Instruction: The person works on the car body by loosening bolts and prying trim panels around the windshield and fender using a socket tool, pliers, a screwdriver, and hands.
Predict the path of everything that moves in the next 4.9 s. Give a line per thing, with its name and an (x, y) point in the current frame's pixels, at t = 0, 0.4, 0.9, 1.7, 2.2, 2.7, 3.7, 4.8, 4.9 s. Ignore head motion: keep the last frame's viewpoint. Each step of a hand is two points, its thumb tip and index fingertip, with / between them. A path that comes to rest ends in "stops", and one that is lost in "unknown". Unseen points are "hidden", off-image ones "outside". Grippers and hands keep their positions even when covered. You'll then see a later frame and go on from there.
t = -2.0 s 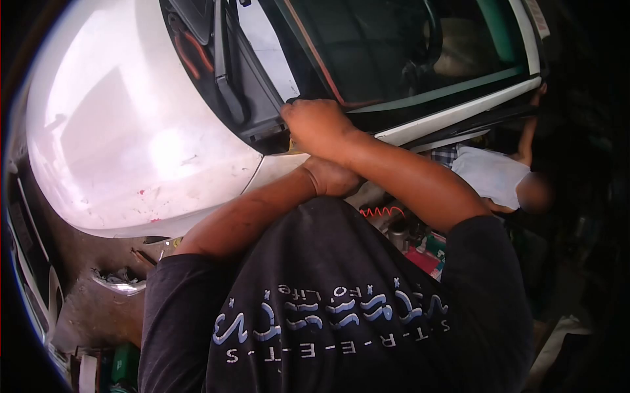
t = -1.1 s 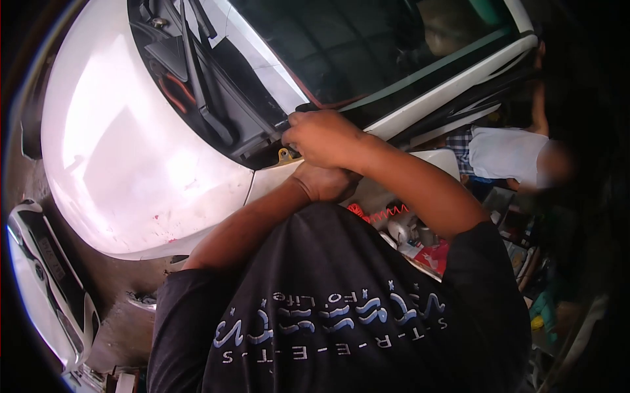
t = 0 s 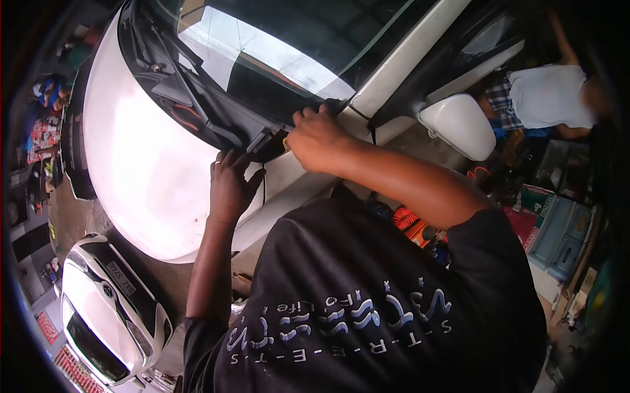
left hand: (256, 170)/(253, 158) (264, 169)/(263, 158) (279, 168)/(272, 155) (362, 152)/(366, 129) (357, 147)/(361, 123) (353, 146)/(362, 131) (357, 136)/(365, 115) (359, 135)/(367, 121) (360, 136)/(368, 121)
right hand: (306, 146)/(306, 143) (303, 142)/(301, 139) (283, 155)/(286, 149) (292, 140)/(295, 138) (197, 120)/(197, 115) (171, 101)/(165, 81) (196, 118)/(198, 110) (284, 142)/(282, 134) (285, 142)/(285, 135)

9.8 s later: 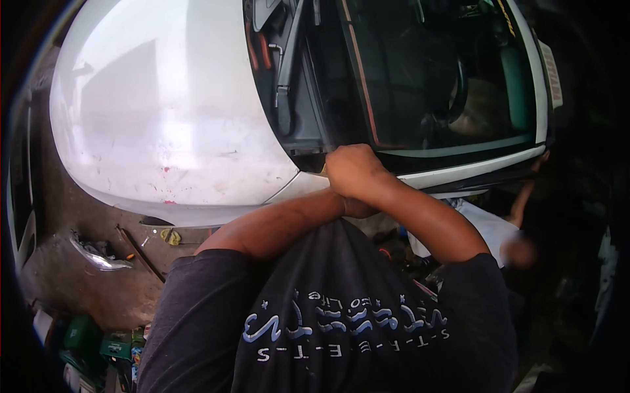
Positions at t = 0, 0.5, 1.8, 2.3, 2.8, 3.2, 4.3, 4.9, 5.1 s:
right hand: (337, 176)/(338, 174) (305, 103)/(312, 92) (390, 170)/(372, 157) (371, 186)/(352, 176) (376, 195)/(360, 169) (371, 184)/(361, 171) (374, 194)/(362, 170) (367, 183)/(369, 165) (360, 187)/(361, 167)

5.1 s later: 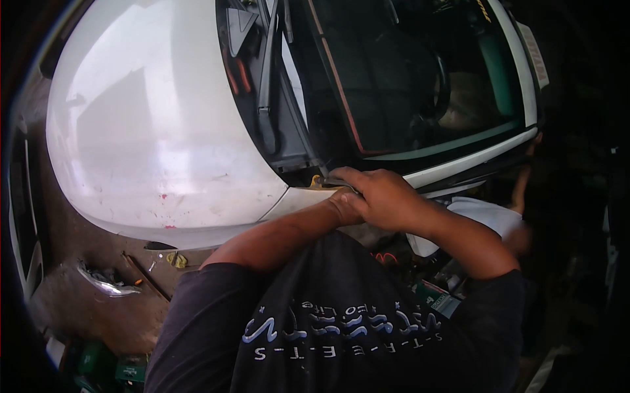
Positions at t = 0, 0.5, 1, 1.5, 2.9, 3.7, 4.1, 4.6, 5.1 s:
metal socket wrench: (337, 182) (338, 182) (338, 185) (341, 184) (338, 182) (338, 181) (332, 183) (336, 188) (340, 199)
left hand: (374, 211)/(387, 197) (379, 209)/(391, 195) (378, 205)/(387, 194) (375, 210)/(388, 199) (369, 221)/(388, 201) (356, 233)/(381, 206) (373, 211)/(382, 199) (377, 209)/(385, 200) (378, 209)/(385, 200)
right hand: (345, 197)/(344, 176) (351, 180)/(349, 165) (359, 195)/(359, 182) (367, 205)/(352, 190) (359, 201)/(345, 180) (359, 196)/(363, 191) (360, 202)/(341, 182) (351, 201)/(340, 180) (349, 206)/(333, 192)

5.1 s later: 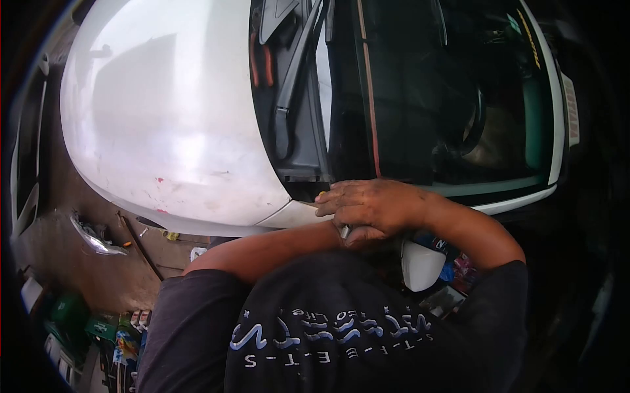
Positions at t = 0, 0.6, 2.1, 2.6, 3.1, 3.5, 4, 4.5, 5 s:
metal socket wrench: (344, 230) (339, 218) (322, 214) (331, 191) hidden hidden hidden hidden hidden
left hand: (381, 242)/(390, 234) (374, 244)/(382, 238) (316, 229)/(310, 221) (329, 206)/(321, 200) (329, 204)/(318, 204) (330, 203)/(313, 192) (322, 208)/(325, 190) (321, 204)/(320, 197) (322, 204)/(315, 197)
right hand: (351, 239)/(337, 221) (326, 230)/(338, 209) (352, 266)/(349, 256) (376, 237)/(368, 235) (374, 231)/(369, 231) (371, 232)/(367, 228) stops

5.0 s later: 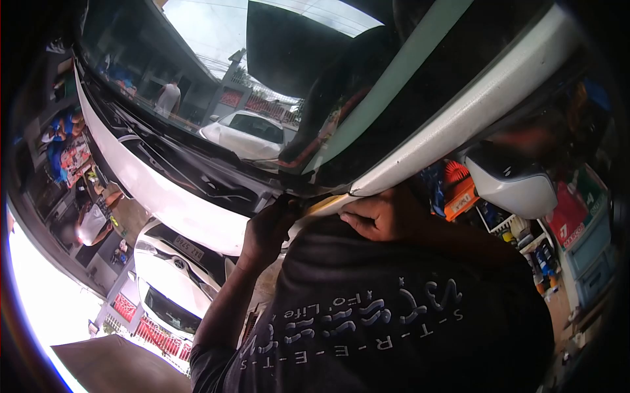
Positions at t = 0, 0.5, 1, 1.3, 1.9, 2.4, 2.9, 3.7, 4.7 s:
metal socket wrench: hidden hidden hidden hidden hidden hidden (260, 248) (284, 282) (408, 361)
left hand: (292, 216)/(292, 205) (282, 217)/(297, 199) (281, 223)/(278, 209) (308, 227)/(290, 210) (296, 221)/(285, 215) (294, 229)/(284, 217) (288, 229)/(280, 217) (289, 282)/(286, 275) (397, 372)/(401, 356)
right hand: (348, 220)/(344, 210) (348, 219)/(344, 207) (343, 218)/(340, 209) (341, 218)/(345, 213) (270, 213)/(271, 202) (267, 205)/(264, 192) (266, 206)/(260, 191) (263, 223)/(255, 210) (453, 185)/(458, 166)

